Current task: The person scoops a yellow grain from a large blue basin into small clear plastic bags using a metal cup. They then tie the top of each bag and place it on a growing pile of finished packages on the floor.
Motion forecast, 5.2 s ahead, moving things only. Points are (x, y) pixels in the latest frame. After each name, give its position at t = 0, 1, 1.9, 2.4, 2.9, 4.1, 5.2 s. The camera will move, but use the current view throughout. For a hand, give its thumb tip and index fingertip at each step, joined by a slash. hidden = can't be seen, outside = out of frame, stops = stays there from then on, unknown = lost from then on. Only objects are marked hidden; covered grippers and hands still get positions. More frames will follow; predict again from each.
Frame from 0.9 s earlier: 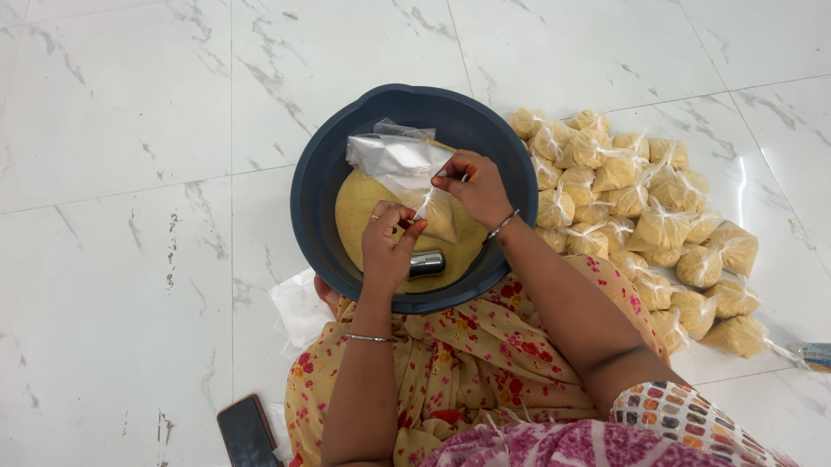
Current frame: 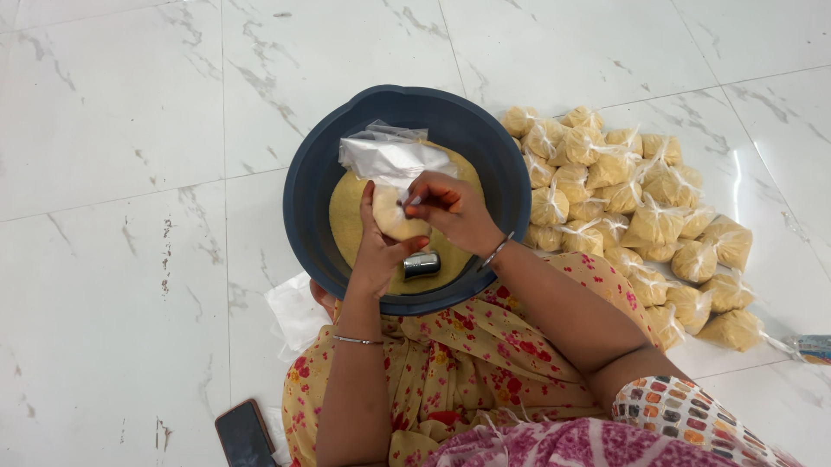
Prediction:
tied bag of yellow grain: (397, 214) (586, 208) stops
empty clear plastic bag: (395, 132) (395, 132) (389, 138) (381, 123) (386, 203) (410, 233) (408, 221)
left hand: (423, 242)/(379, 185) (389, 218)/(391, 211) (373, 216)/(376, 212) (371, 216)/(375, 212) (410, 233)/(356, 184) (395, 230)/(384, 206) (385, 215)/(387, 209)
right hand: (415, 208)/(418, 202) (617, 144)/(619, 147) (441, 172)/(415, 159) (411, 146)/(398, 113) (417, 211)/(419, 195) (435, 238)/(421, 229) (423, 209)/(410, 170)

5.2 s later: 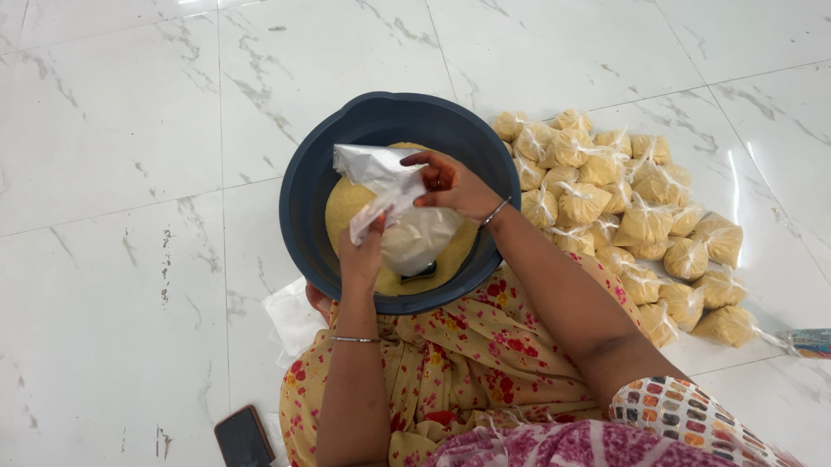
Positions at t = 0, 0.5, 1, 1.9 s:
empty clear plastic bag: (404, 221) (376, 211) (375, 190) (405, 217)
left hand: (381, 215)/(383, 209) (342, 210)/(352, 199) (336, 213)/(334, 201) (363, 215)/(361, 208)
right hand: (418, 208)/(405, 170) (417, 211)/(408, 194) (425, 182)/(420, 169) (429, 172)/(433, 173)

